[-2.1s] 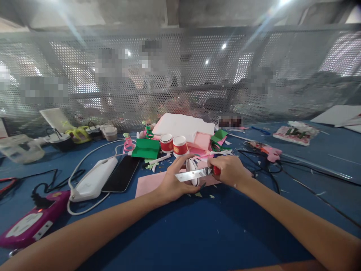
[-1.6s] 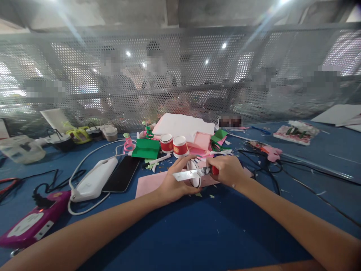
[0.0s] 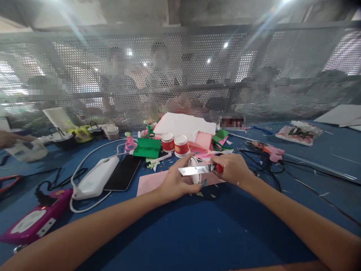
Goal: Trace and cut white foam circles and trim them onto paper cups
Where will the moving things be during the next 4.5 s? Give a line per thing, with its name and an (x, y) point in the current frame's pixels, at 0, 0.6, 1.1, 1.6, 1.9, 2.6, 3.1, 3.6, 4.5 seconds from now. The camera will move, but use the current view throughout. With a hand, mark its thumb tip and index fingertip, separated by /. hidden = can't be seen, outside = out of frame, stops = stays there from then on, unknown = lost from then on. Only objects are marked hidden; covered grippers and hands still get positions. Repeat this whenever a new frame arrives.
left hand: (202, 185)/(195, 153) (200, 185)/(197, 154) (200, 188)/(200, 156) (199, 191)/(203, 161) (200, 190)/(202, 161) (203, 189)/(199, 159) stops

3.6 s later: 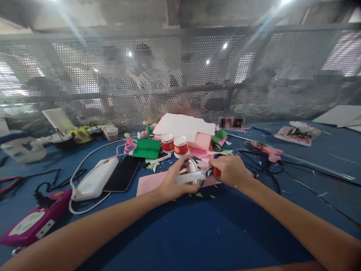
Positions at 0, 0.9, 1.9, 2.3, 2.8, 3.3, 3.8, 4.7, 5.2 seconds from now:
red-handled utility knife: (205, 174) (205, 173) (204, 173) (204, 172) (208, 171) (207, 172) (204, 172) (205, 173) (207, 163)
paper cup with white foam circle: (192, 172) (191, 172) (192, 174) (195, 178) (192, 172) (190, 171) (191, 172) (191, 173) (193, 175)
left hand: (201, 187)/(196, 160) (200, 188)/(197, 161) (200, 189)/(198, 161) (200, 193)/(202, 163) (202, 188)/(196, 155) (202, 186)/(194, 157) (204, 187)/(197, 160) stops

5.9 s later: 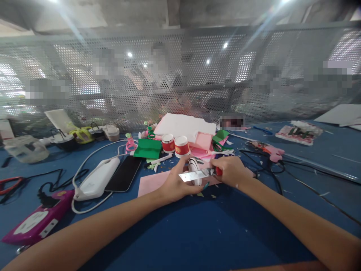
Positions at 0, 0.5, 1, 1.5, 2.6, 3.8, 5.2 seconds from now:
left hand: (205, 188)/(197, 159) (205, 187)/(198, 159) (205, 189)/(198, 155) (205, 184)/(195, 153) (204, 186)/(194, 155) (205, 190)/(200, 157) (206, 188)/(201, 167)

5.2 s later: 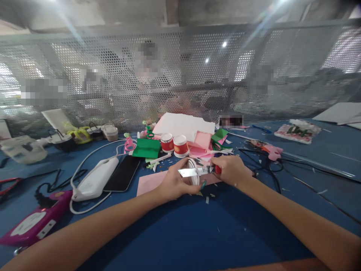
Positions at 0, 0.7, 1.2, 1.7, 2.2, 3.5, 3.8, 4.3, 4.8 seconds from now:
left hand: (205, 187)/(199, 167) (205, 185)/(198, 156) (201, 181)/(193, 153) (205, 187)/(197, 158) (202, 189)/(198, 157) (204, 189)/(197, 155) (202, 183)/(195, 156) stops

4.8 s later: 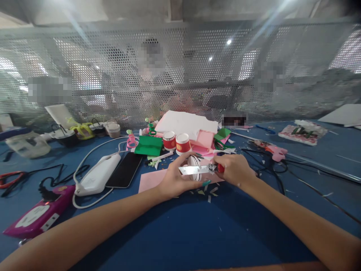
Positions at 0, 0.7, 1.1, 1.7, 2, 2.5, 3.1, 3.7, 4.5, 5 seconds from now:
red-handled utility knife: (209, 169) (213, 162) (211, 167) (209, 171) (208, 163) (209, 170) (209, 168) (215, 152) (210, 157) (215, 157)
paper cup with white foam circle: (192, 169) (194, 172) (194, 169) (196, 172) (196, 175) (195, 172) (196, 173) (196, 169) (193, 163) (195, 161)
left hand: (204, 184)/(196, 154) (206, 186)/(199, 157) (206, 186)/(198, 155) (206, 190)/(201, 161) (206, 188)/(202, 166) (204, 187)/(200, 155) (204, 188)/(202, 158) (202, 183)/(195, 156) (198, 176)/(188, 149) (201, 177)/(189, 147)
right hand: (217, 168)/(215, 167) (217, 165)/(215, 163) (218, 170)/(216, 166) (216, 170)/(214, 169) (213, 166)/(213, 164) (216, 170)/(215, 169) (216, 171)/(215, 169) (218, 157)/(218, 155) (209, 161)/(208, 158) (212, 162)/(209, 159)

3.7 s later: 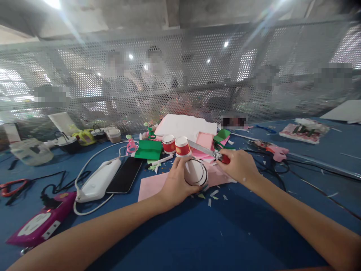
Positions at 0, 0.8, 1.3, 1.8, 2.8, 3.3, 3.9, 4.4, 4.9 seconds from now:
red-handled utility knife: (215, 154) (209, 160) (214, 160) (206, 177) (212, 168) (210, 169) stops
paper cup with white foam circle: (195, 172) (192, 167) (194, 165) (193, 166) (193, 172) (196, 176) (197, 177) (193, 175) (194, 175)
left hand: (202, 186)/(194, 159) (197, 179)/(187, 152) (200, 180)/(188, 150) (204, 181)/(192, 153) (204, 189)/(198, 156) (205, 193)/(202, 158) (203, 194)/(203, 159) (208, 193)/(202, 160) (207, 194)/(201, 157)
right hand: (218, 159)/(218, 157) (208, 164)/(207, 161) (211, 165)/(208, 162) (208, 177)/(206, 171) (223, 167)/(221, 167) (221, 169)/(219, 169) stops

